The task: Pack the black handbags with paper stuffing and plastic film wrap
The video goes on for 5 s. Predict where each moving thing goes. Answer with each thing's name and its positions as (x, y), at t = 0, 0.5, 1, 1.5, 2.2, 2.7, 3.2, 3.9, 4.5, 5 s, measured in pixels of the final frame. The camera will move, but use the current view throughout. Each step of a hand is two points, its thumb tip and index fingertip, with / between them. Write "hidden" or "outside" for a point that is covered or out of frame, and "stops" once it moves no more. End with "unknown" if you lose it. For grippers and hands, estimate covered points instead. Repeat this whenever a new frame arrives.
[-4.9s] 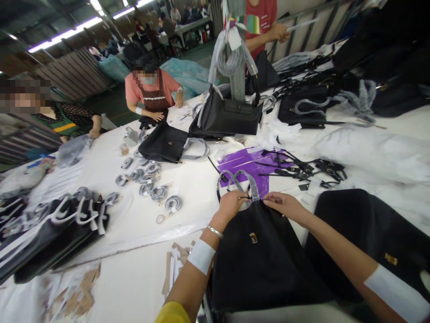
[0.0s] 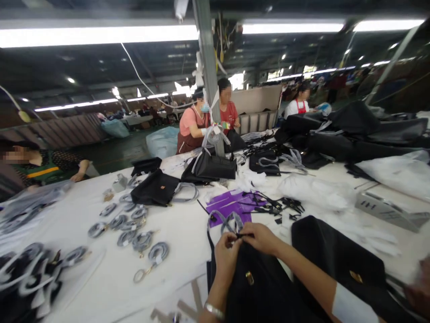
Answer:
black handbag with gold clasp: (257, 289) (259, 294) (261, 299) (259, 302) (263, 308) (261, 304) (258, 308) (258, 302) (262, 296) (265, 289)
black strap tag with gold charm: (239, 236) (238, 237) (245, 239) (243, 236) (248, 240) (238, 250) (247, 254) (257, 252) (257, 245) (255, 248)
left hand: (240, 240)/(238, 239) (241, 240)/(241, 240) (240, 244)/(242, 244) (242, 240)/(241, 238) (239, 240)/(237, 238) (233, 252)/(228, 251) unknown
right hand: (245, 237)/(241, 241) (243, 235)/(240, 236) (248, 230)/(250, 229) (246, 238)/(246, 236) (255, 246)/(253, 244) (247, 244)/(242, 252) (243, 252)/(245, 258) (253, 255)/(256, 259) (253, 247)/(255, 258) (279, 218)/(279, 215)

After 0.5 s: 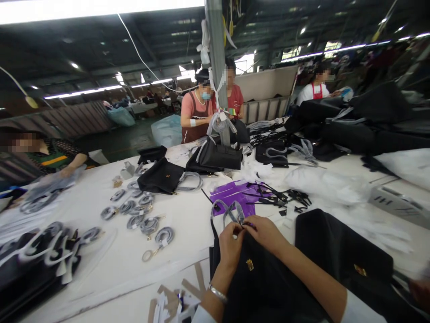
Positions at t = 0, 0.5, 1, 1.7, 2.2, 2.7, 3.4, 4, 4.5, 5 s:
black handbag with gold clasp: (259, 283) (261, 288) (258, 290) (262, 295) (260, 292) (257, 294) (258, 289) (261, 284) (265, 277) (264, 279)
black strap tag with gold charm: (241, 228) (248, 230) (246, 227) (251, 232) (240, 240) (249, 244) (259, 243) (259, 236) (257, 239) (254, 243)
left hand: (243, 231)/(244, 231) (242, 235)/(245, 235) (244, 231)/(243, 228) (241, 231)/(240, 228) (235, 242)/(230, 241) unknown
right hand: (245, 226)/(243, 227) (250, 222)/(253, 221) (248, 229)/(248, 227) (257, 237)/(256, 235) (249, 234)/(244, 242) (245, 242)/(246, 248) (254, 245)/(257, 249) (255, 238)/(257, 248) (283, 210)/(283, 207) (287, 211)/(288, 211)

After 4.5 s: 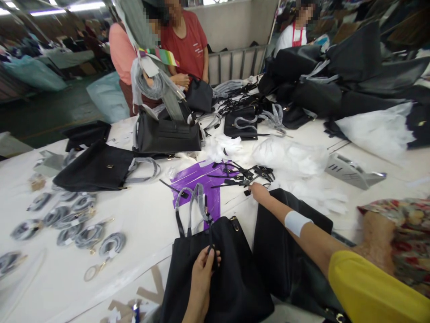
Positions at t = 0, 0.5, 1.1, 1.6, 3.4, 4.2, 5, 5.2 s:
black handbag with gold clasp: (220, 276) (220, 276) (221, 303) stops
black strap tag with gold charm: (212, 242) (209, 245) (211, 253) (204, 247) outside outside outside outside
small white wrapping sheet: hidden (267, 185) (240, 249) (198, 297) hidden outside outside outside
left hand: (214, 249)/(216, 247) (213, 252)/(205, 241) (240, 241)/(237, 232) (197, 289)/(200, 279) unknown
right hand: (247, 192)/(248, 188) (251, 193)/(252, 193) (239, 230)/(234, 232) (201, 228)/(202, 229) (292, 316)/(284, 309) (264, 319)/(259, 303) (251, 321)/(248, 306) (247, 321)/(245, 309)

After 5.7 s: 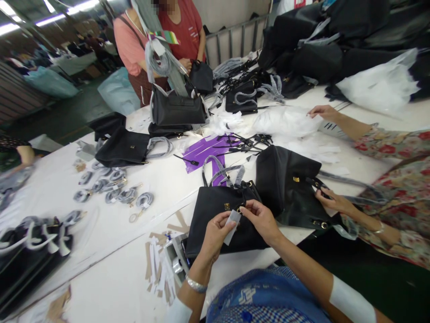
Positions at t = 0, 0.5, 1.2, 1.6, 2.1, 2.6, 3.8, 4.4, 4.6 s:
black strap tag with gold charm: (242, 204) (241, 205) (232, 200) (231, 196) (232, 195) (225, 200) stops
small white wrapping sheet: (232, 226) (232, 226) (227, 222) (227, 222) (227, 207) (225, 207) (225, 214) (224, 208) (225, 207)
left hand: (237, 222)/(235, 213) (238, 219)/(237, 214) (231, 210)/(232, 209) (231, 206)/(230, 206) (230, 194)/(230, 194) (227, 208)/(229, 211) (225, 206)/(224, 206) stops
right hand: (241, 208)/(242, 207) (239, 211)/(241, 212) (231, 204)/(234, 207) (230, 191)/(232, 197) (232, 194)/(231, 201) (225, 203)/(226, 206) (224, 204)/(226, 208) stops

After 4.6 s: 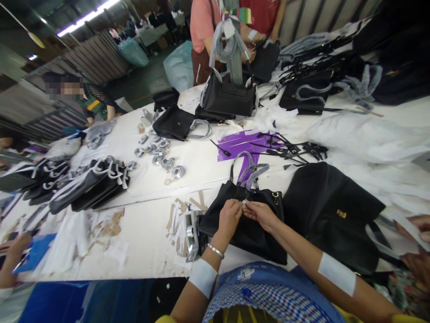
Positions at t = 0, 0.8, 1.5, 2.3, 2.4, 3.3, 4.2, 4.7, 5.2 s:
black strap tag with gold charm: (245, 200) (231, 208) (227, 210) (224, 212) (224, 213) (222, 215) (223, 213) stops
small white wrapping sheet: (244, 206) (229, 214) (226, 214) (223, 215) (222, 215) (222, 216) (223, 213) (224, 214) (221, 213)
left hand: (243, 208)/(247, 207) (239, 207)/(242, 210) (236, 211)/(237, 213) (235, 213)/(239, 214) (235, 213)/(238, 214) (234, 213)/(232, 215) (236, 211)/(233, 215) (235, 212)/(235, 214) (235, 211)/(239, 210)
right hand: (244, 200)/(244, 206) (238, 205)/(240, 204) (237, 209)/(239, 208) (233, 208)/(239, 211) (233, 210)/(239, 211) (187, 250)/(188, 255) (184, 270)/(188, 273) (192, 282)/(194, 283) (232, 212)/(237, 215)

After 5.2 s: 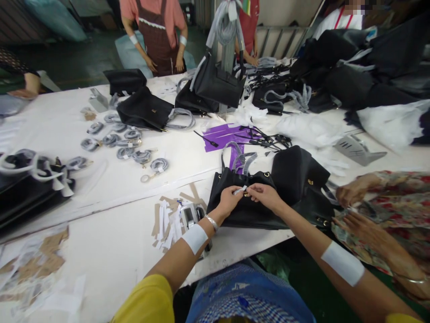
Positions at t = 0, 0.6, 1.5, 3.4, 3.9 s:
black handbag with gold clasp: (245, 202) (245, 202) (245, 202) (249, 199) (247, 192)
black strap tag with gold charm: (245, 188) (245, 186) (248, 185) (265, 160) (265, 160)
small white wrapping sheet: (241, 190) (241, 190) (246, 192) (261, 166) (261, 166)
left hand: (243, 191)/(245, 191) (244, 192)/(245, 190) (249, 192)/(246, 197) (232, 186)/(226, 191) (218, 187)/(213, 184)
right hand: (247, 189)/(248, 193) (244, 188)/(247, 192) (242, 189)/(242, 189) (262, 184)/(265, 181) (266, 174)/(267, 169)

